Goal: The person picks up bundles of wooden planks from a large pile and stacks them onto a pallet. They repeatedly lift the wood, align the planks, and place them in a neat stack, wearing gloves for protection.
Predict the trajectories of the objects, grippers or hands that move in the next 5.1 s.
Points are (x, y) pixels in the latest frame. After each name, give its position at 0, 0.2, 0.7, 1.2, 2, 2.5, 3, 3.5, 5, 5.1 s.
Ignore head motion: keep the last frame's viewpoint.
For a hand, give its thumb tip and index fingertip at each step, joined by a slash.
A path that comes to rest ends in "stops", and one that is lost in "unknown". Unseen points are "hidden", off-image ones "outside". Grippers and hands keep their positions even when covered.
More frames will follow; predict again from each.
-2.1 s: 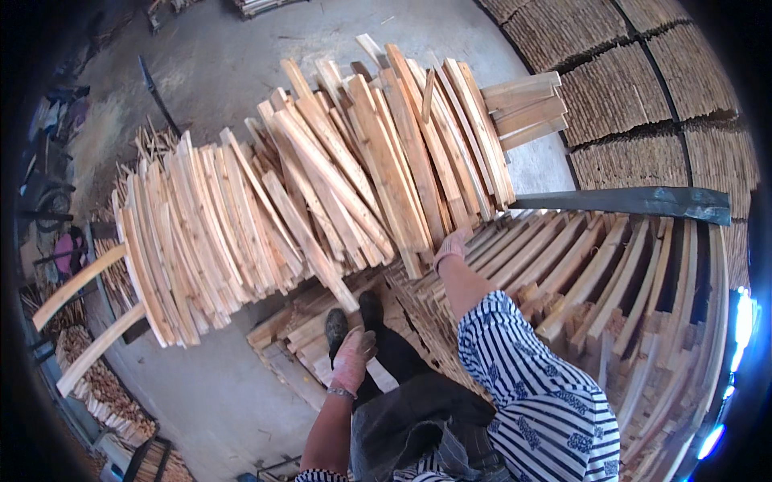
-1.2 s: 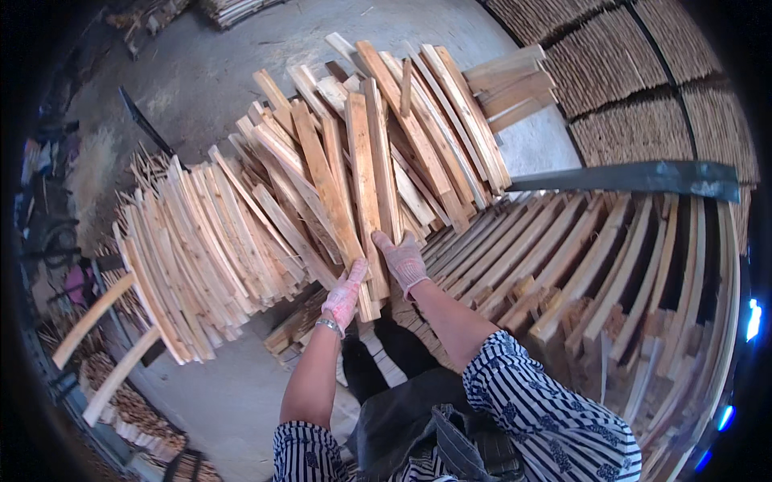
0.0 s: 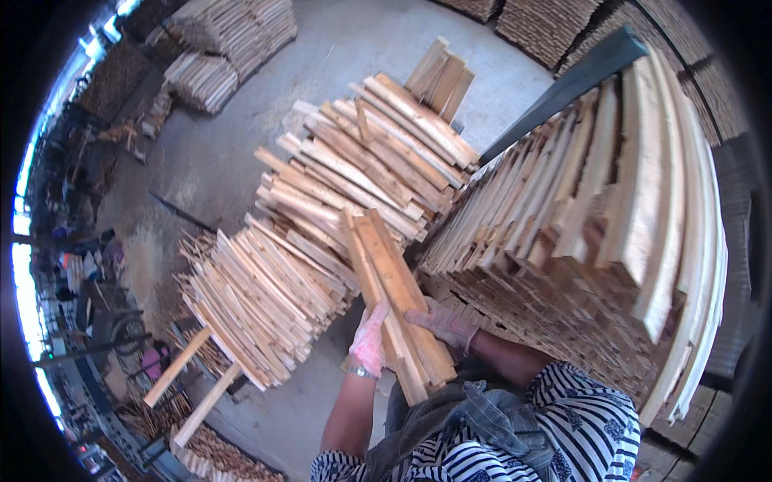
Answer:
bundle of orange-tinted wooden planks: (381, 307) (333, 262) (254, 96) hidden hidden (670, 197) (648, 200) (631, 196) (637, 193) (637, 192)
bundle of tan wooden planks: (407, 295) (369, 255) (372, 91) hidden hidden (702, 317) (706, 322) (707, 344) (709, 320) (709, 322)
left hand: (385, 302)/(386, 299) (349, 305)/(338, 290) (375, 260)/(314, 195) unknown
right hand: (404, 317)/(402, 303) (383, 318)/(379, 259) (459, 383)/(516, 211) unknown

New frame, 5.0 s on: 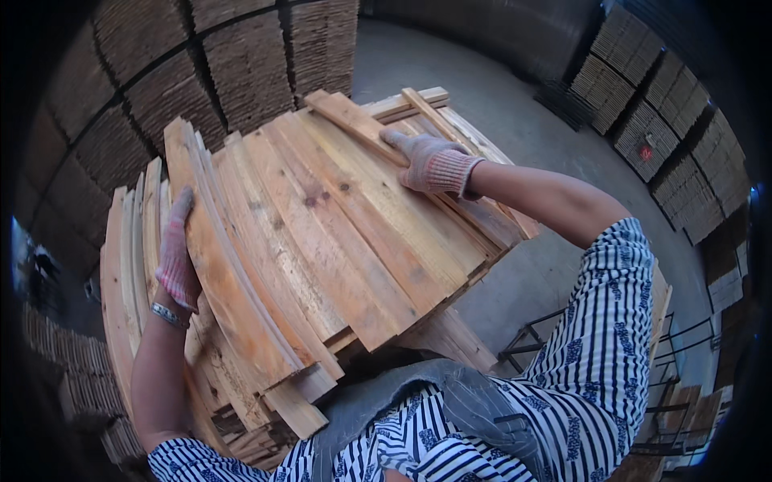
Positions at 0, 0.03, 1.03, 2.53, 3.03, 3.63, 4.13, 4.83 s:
bundle of orange-tinted wooden planks: (224, 265) (224, 265) (208, 255) (208, 266) (261, 163) (329, 69) (414, 169) (468, 151)
bundle of tan wooden planks: (416, 163) (418, 165) (500, 142) (448, 162) (440, 135) (440, 135) (440, 135) hidden
left hand: (188, 187)/(218, 184) (187, 190)/(217, 188) (180, 192)/(209, 192) (176, 190)/(193, 183) (233, 71)/(252, 81) (282, 108)/(264, 77) (238, 212)/(212, 186) (227, 221)/(205, 194)
right hand: (408, 172)/(393, 131) (409, 169)/(395, 129) (480, 132)/(476, 109) (449, 156)/(441, 149) (360, 126)/(360, 91) (324, 116)/(346, 50) (419, 189)/(428, 144) (459, 130)/(447, 142)

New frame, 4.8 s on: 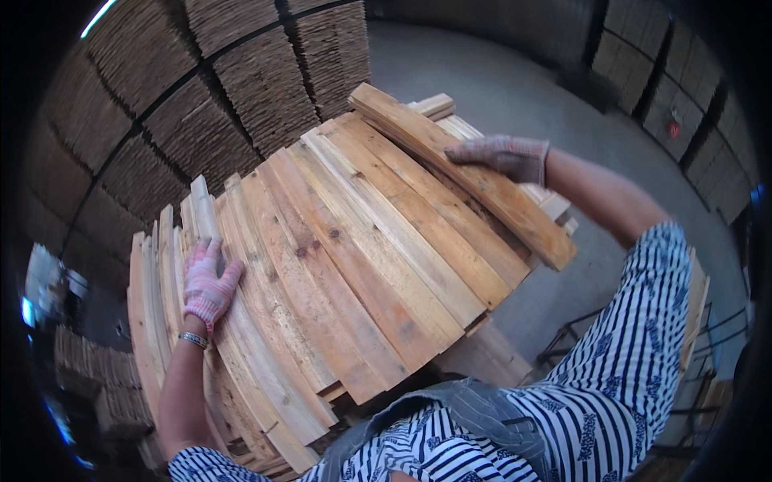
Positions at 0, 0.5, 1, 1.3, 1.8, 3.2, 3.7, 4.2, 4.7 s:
bundle of orange-tinted wooden planks: (464, 171) (472, 188) (481, 151) (473, 170) (465, 180) hidden hidden hidden hidden
bundle of pale wooden planks: hidden hidden hidden hidden hidden (276, 449) (276, 449) (281, 464) (307, 471)
small bundle of pale wooden planks: hidden hidden hidden hidden hidden (256, 445) (256, 445) (268, 453) (275, 463)
left hand: (237, 265)/(216, 240) (233, 262)/(215, 239) (231, 261)/(213, 241) (232, 264)/(213, 242) (225, 278)/(205, 255) outside outside/(367, 479) (292, 468)/(304, 475) (318, 470)/(324, 471)
right hand: (448, 152)/(443, 162) (441, 160)/(443, 166) (458, 142)/(441, 106) (445, 154)/(440, 133) (428, 162)/(438, 142) (309, 459)/(325, 461) (294, 420)/(308, 417) (308, 456)/(316, 450) (301, 465)/(304, 453)

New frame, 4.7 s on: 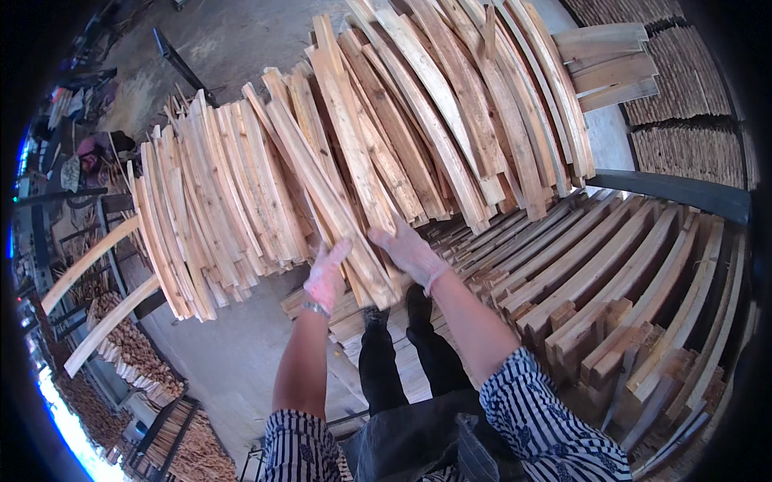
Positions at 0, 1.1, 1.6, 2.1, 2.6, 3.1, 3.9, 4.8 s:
bundle of pale wooden planks: (323, 199) (377, 346) (324, 361) hidden hidden hidden hidden hidden
small bundle of pale wooden planks: (359, 157) (420, 304) (518, 220) hidden hidden hidden hidden hidden
left hand: (350, 251)/(336, 241) (385, 357)/(374, 333) (367, 451)/(365, 400) (689, 426)/(683, 383) unknown
right hand: (374, 234)/(389, 220) (431, 355)/(418, 343) outside/(540, 386) unknown

